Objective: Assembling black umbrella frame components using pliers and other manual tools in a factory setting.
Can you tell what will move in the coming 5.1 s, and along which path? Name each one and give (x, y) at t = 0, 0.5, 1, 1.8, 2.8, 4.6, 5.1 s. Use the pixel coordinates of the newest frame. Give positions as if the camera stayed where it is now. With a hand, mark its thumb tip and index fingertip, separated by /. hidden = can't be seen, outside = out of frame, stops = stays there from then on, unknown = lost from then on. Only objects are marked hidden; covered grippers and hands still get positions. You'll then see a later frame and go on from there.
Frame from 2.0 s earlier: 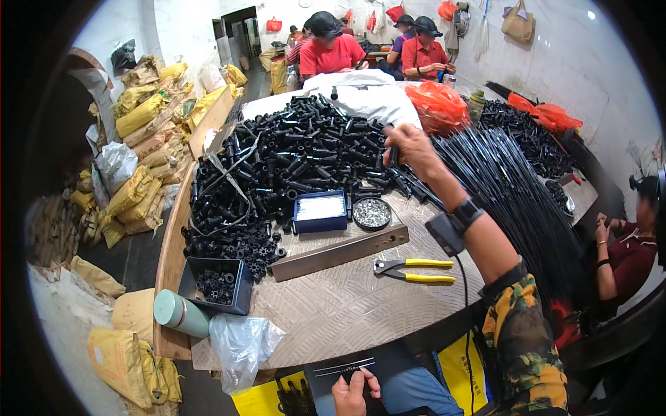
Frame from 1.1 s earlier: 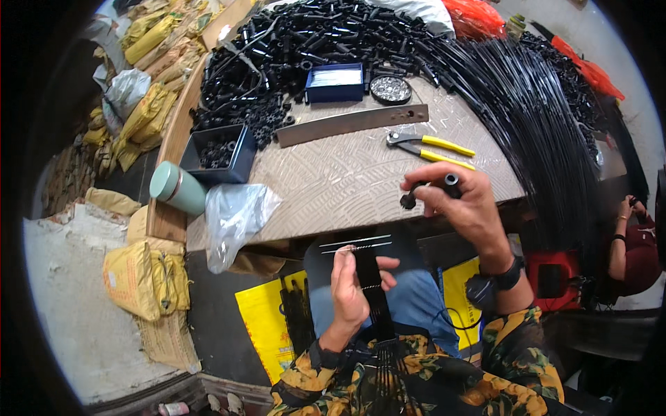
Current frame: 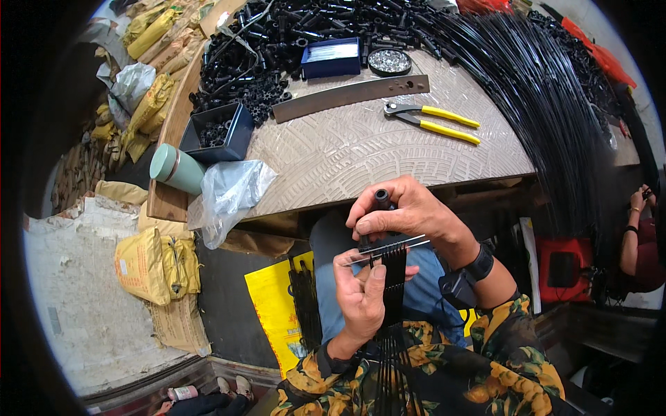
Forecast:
wired bundle of black umbrella ribs: (393, 296) (394, 293) (378, 286) (381, 296) (378, 310) (381, 300) (384, 296)
black plastic runner tube: (382, 201) (384, 201) (409, 238) (431, 246) (396, 268) (352, 205) (355, 201)
small black notched cap: (365, 244) (367, 245) hidden hidden (344, 249) (364, 242) (365, 237)
left hand: (378, 265)/(366, 252) (376, 261)/(364, 244) (352, 255)/(335, 242) (365, 262)/(351, 244) (347, 267)/(340, 253) (366, 263)/(365, 243) (366, 262)/(363, 238)
right hand: (361, 224)/(353, 222) (361, 226)/(354, 223) (376, 234)/(363, 219) (400, 232)/(388, 227) (364, 270)/(362, 265) (348, 225)/(335, 196) (357, 215)/(334, 186)

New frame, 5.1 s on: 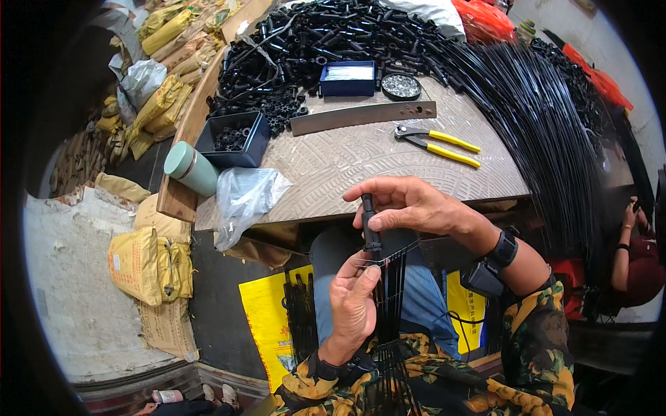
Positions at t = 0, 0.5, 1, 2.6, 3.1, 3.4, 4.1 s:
wired bundle of black umbrella ribs: (389, 304) (387, 304) (388, 304) (373, 309) (369, 315) (368, 314) (316, 291)
black plastic runner tube: (369, 213) (363, 218) (365, 217) (339, 233) (317, 245) (313, 247) (329, 252)
small black notched cap: (374, 248) (371, 253) (370, 250) (349, 262) (331, 273) (331, 274) (340, 268)
left hand: (374, 270)/(371, 249) (373, 269)/(369, 247) (373, 269)/(366, 246) (346, 274)/(349, 254) (329, 285)/(339, 261) (326, 288)/(337, 260) (343, 282)/(317, 250)
right hand: (372, 225)/(349, 198) (371, 237)/(346, 198) (372, 232)/(351, 200) (357, 275)/(380, 240) (349, 283)/(342, 281) (348, 282)/(338, 284) (336, 284)/(349, 275)

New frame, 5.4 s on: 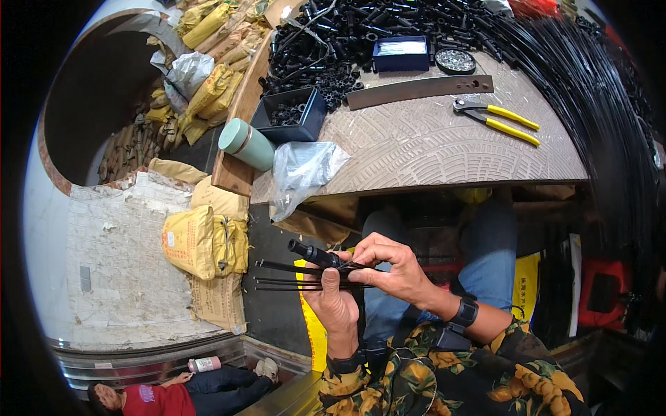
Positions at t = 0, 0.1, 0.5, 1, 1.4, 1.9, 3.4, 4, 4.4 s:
yellow-handled pliers: (490, 116) (490, 116) (490, 116) (490, 116) (490, 116) (490, 116) (469, 248) (464, 292) (462, 296)
wired bundle of black umbrella ribs: (349, 281) (349, 281) (350, 282) (354, 281) (348, 287) (357, 304) (397, 289) (384, 316) (378, 323)
black plastic runner tube: (308, 252) (308, 252) (310, 254) (310, 262) (311, 277) (330, 298) (407, 279) (402, 303) (391, 311)
small black notched cap: (335, 263) (335, 263) (339, 267) (339, 269) (339, 280) (356, 297) hidden hidden hidden
left hand: (329, 268)/(328, 255) (330, 269)/(329, 256) (327, 273)/(333, 256) (329, 277)/(334, 257) (332, 294)/(346, 273) (362, 312)/(361, 287) (417, 279)/(407, 269) (417, 310)/(411, 261) (427, 326)/(423, 285)
right hand: (351, 277)/(358, 265) (351, 277)/(357, 265) (352, 273)/(356, 266) (354, 276)/(358, 270) (355, 289)/(365, 278) (366, 302)/(372, 278) (480, 227)/(461, 215) (488, 308)/(480, 291) (477, 322)/(470, 277)

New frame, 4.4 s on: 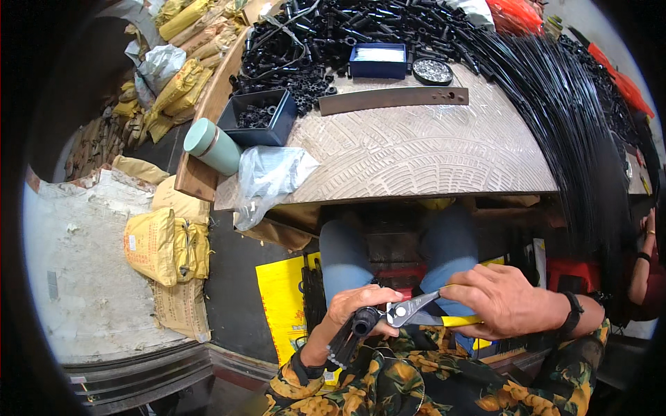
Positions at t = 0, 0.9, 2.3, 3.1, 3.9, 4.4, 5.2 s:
yellow-handled pliers: (439, 308) (428, 291) (409, 267) (409, 294) (387, 284) (399, 311) (379, 284)
wired bundle of black umbrella ribs: (352, 335) (353, 332) (328, 309) (328, 316) (318, 301) (329, 284) (302, 292)
black plastic runner tube: (364, 322) (368, 317) (310, 305) (314, 321) (321, 290) (349, 261) (298, 272)
left hand: (402, 336)/(396, 296) (401, 333)/(400, 292) (352, 291)/(348, 271) (361, 324)/(355, 287) (346, 307)/(350, 269) (330, 282)/(373, 269) (297, 296)/(339, 268)
right hand: (452, 330)/(445, 288) (453, 292)/(431, 279) (407, 270)/(385, 253) (420, 302)/(417, 273) (423, 284)/(403, 270) (433, 314)/(422, 336) (412, 295)/(398, 271)

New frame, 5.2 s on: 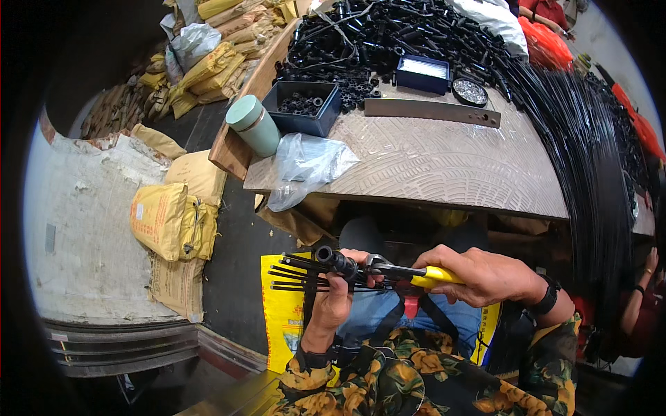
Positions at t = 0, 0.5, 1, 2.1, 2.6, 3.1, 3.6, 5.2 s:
yellow-handled pliers: (416, 275) (407, 277) (463, 163) (477, 218) (432, 284) (450, 270) (440, 271) (443, 263)
wired bundle of black umbrella ribs: (333, 279) (328, 283) (343, 263) (365, 265) (365, 309) (372, 290) (374, 282) (376, 296)
black plastic runner tube: (332, 259) (323, 265) (321, 247) (379, 256) (380, 295) (387, 282) (383, 277) (377, 291)
left hand: (331, 281)/(369, 262) (330, 284)/(360, 266) (320, 258)/(353, 233) (371, 263)/(404, 250) (381, 305)/(397, 281) (388, 293)/(399, 275) (384, 289)/(395, 272) (383, 303)/(391, 276)
right hand: (436, 293)/(425, 270) (428, 296)/(415, 269) (458, 197)/(469, 183) (425, 260)/(430, 250) (411, 302)/(412, 291) (413, 295)/(411, 279) (404, 285)/(409, 268) (405, 301)/(405, 292)

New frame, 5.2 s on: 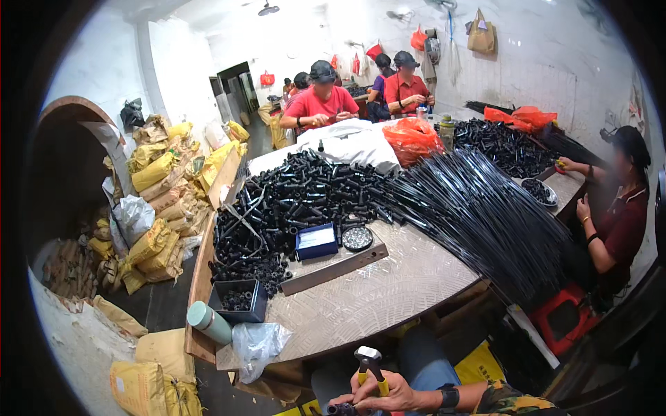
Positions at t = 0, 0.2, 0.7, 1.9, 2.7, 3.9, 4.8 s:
yellow-handled pliers: (371, 374) (363, 370) (363, 388) (371, 392) (363, 312) (369, 288) (369, 288)
wired bundle of black umbrella ribs: (338, 413) outside outside outside (333, 406) (337, 391) (359, 378)
black plastic runner tube: (338, 410) (336, 414) (321, 404) outside (305, 401) hidden hidden
left hand: (345, 415)/(345, 397) outside/(349, 399) (323, 413)/(332, 393) outside/(346, 399) (330, 409)/(319, 386) (321, 412)/(308, 386) (362, 379)/(344, 368)
right hand: (359, 408)/(355, 403) (353, 407)/(354, 399) (388, 379)/(378, 376) (407, 392)/(390, 389) (369, 329)/(368, 308) (338, 386)/(338, 380) (364, 377)/(358, 367)

